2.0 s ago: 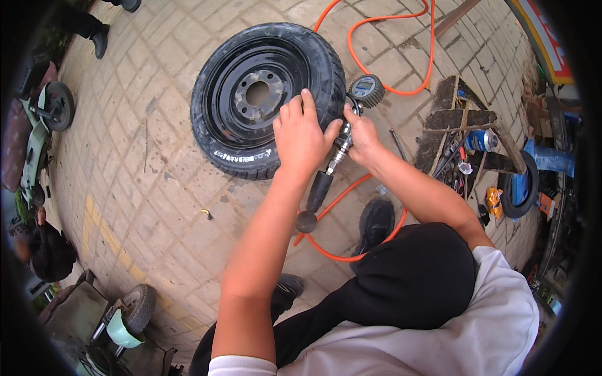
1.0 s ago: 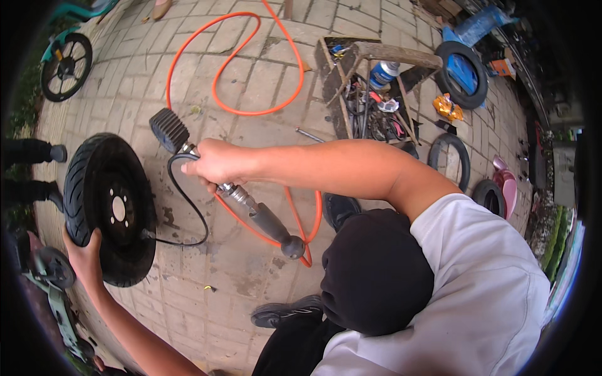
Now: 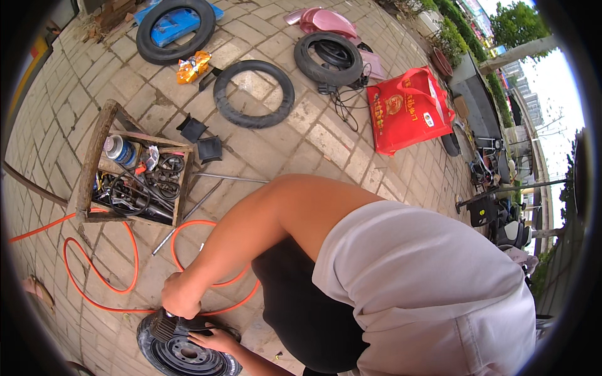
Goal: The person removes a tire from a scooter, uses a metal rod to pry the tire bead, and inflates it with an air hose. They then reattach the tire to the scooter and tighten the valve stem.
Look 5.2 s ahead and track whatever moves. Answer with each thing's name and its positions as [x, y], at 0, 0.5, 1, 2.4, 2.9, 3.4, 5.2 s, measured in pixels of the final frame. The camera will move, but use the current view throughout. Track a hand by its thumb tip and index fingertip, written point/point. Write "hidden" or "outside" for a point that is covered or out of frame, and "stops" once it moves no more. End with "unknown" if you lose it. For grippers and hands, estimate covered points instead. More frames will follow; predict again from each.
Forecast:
tire inflator with gauge and air hose: [173, 318] [204, 324] [221, 309] [231, 336] [225, 349] [226, 349] [220, 344]
thick metal rod: hidden hidden hidden [170, 180] [182, 299] [206, 335] [198, 317]
left hand: [202, 327]/[186, 333] [212, 336]/[215, 318] [245, 304]/[228, 300] [223, 331]/[229, 331] [214, 351]/[222, 346] [215, 351]/[220, 346] [212, 343]/[213, 342]
right hand: [192, 309]/[191, 303] [184, 333]/[195, 323] [212, 322]/[222, 308] [197, 165]/[194, 156] [198, 278]/[199, 270] [193, 328]/[198, 314] [190, 311]/[195, 294]

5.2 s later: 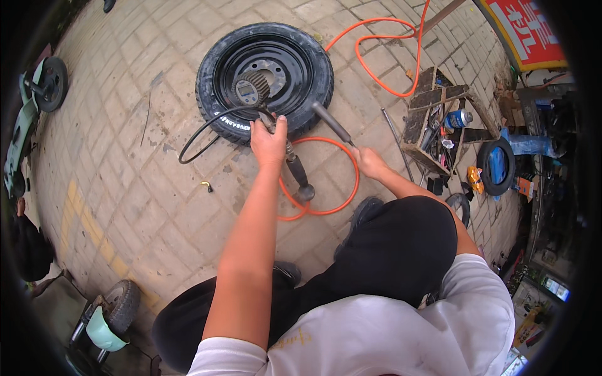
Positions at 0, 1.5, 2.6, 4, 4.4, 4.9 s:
tire inflator with gauge and air hose: [271, 127] [278, 121] [351, 165] [355, 169] stops
thick metal rod: [336, 127] [347, 137] hidden hidden hidden hidden
left hand: [282, 119]/[273, 119] [290, 112]/[282, 112] [365, 170]/[348, 159] [297, 127]/[294, 100] [293, 127]/[289, 104] [294, 134]/[294, 111]
right hand: [360, 127]/[363, 139] [355, 162]/[359, 172] [352, 191]/[347, 156] [343, 160]/[343, 162] [342, 161]/[343, 166] [341, 164]/[342, 168]

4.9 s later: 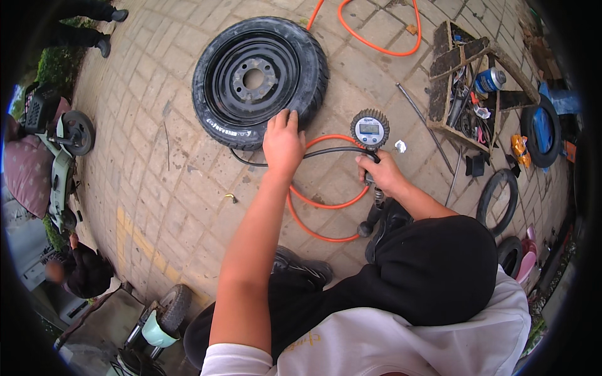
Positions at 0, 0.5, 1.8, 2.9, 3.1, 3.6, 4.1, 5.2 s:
black tire on steel rim: [260, 82] [259, 81] [193, 83] [162, 143] [165, 155] [101, 148] [135, 163] [187, 220]
tire inflator with gauge and air hose: [372, 165] [371, 167] [387, 147] [386, 153] [382, 160] [403, 143] [384, 125] [290, 177]
left hand: [301, 134]/[294, 111] [299, 135]/[283, 103] [161, 79]/[125, 49] [140, 150]/[98, 127] [138, 139]/[108, 108] [56, 196]/[27, 185] [122, 194]/[94, 196] [175, 194]/[169, 202]
right hand: [357, 159]/[359, 162] [357, 161]/[360, 165] [371, 142]/[371, 148] [372, 150]/[375, 157] [365, 157]/[368, 161] [386, 139]/[391, 142] [362, 122]/[374, 126] [288, 181]/[290, 170]

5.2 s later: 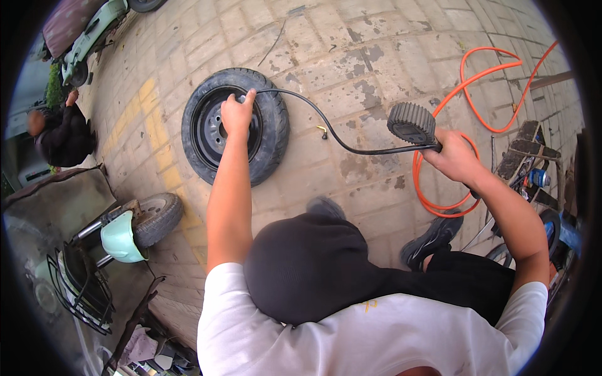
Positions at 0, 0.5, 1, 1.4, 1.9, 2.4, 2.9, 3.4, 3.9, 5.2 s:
tire inflator with gauge and air hose: [440, 149] [438, 145] [513, 130] [495, 166] stops
small bent brass valve stem: [323, 132] [323, 132] [322, 129] [310, 131] hidden hidden hidden hidden hidden hidden
left hand: [250, 93]/[230, 98] [220, 96]/[228, 106] [324, 139]/[315, 125] [315, 138]/[316, 122] [318, 72]/[314, 81] [548, 281]/[536, 276] unknown
right hand: [429, 151]/[430, 143] [423, 147]/[429, 140] [507, 115]/[506, 120] [510, 153]/[510, 152] [492, 243]/[489, 244] unknown

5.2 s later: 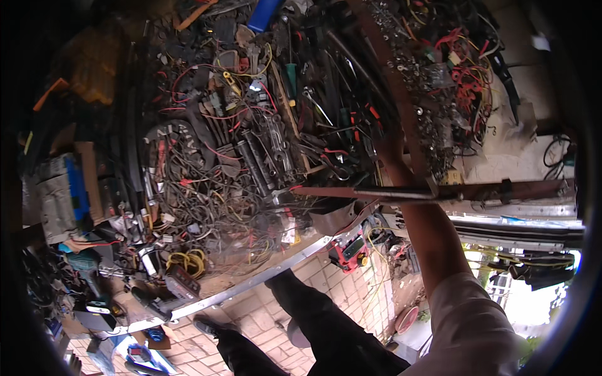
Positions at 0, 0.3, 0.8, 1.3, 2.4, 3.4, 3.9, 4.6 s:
ratchet wrench with orange grip: [334, 115] [325, 113] [321, 119] [321, 119] hidden hidden hidden hidden
right hand: [372, 123]/[375, 116] [351, 121]/[348, 123] [358, 112]/[358, 116] [348, 108]/[346, 111] [365, 233]/[369, 224] unknown

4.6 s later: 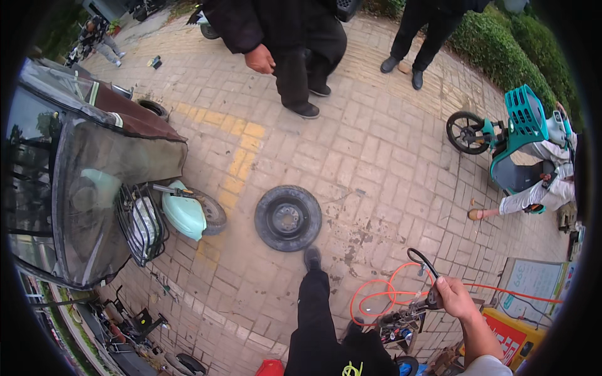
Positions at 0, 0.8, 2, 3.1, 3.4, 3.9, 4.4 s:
tire inflator with gauge and air hose: [428, 303] [285, 63] [180, 33] [194, 47] stops
slim pointed hand tool: hidden [192, 108] [149, 37] [203, 38] [203, 38] [204, 37] [200, 47]
left hand: [284, 358]/[287, 359] [197, 107]/[201, 109] [153, 35]/[156, 37] [206, 35]/[208, 38] [208, 34]/[209, 37] [209, 32]/[209, 36] [205, 43]/[206, 47]
right hand: [435, 280]/[435, 296] [275, 60]/[287, 64] [172, 32]/[176, 34] [210, 38]/[211, 37] [204, 37]/[209, 34] [205, 36]/[212, 31] [208, 34]/[212, 32]

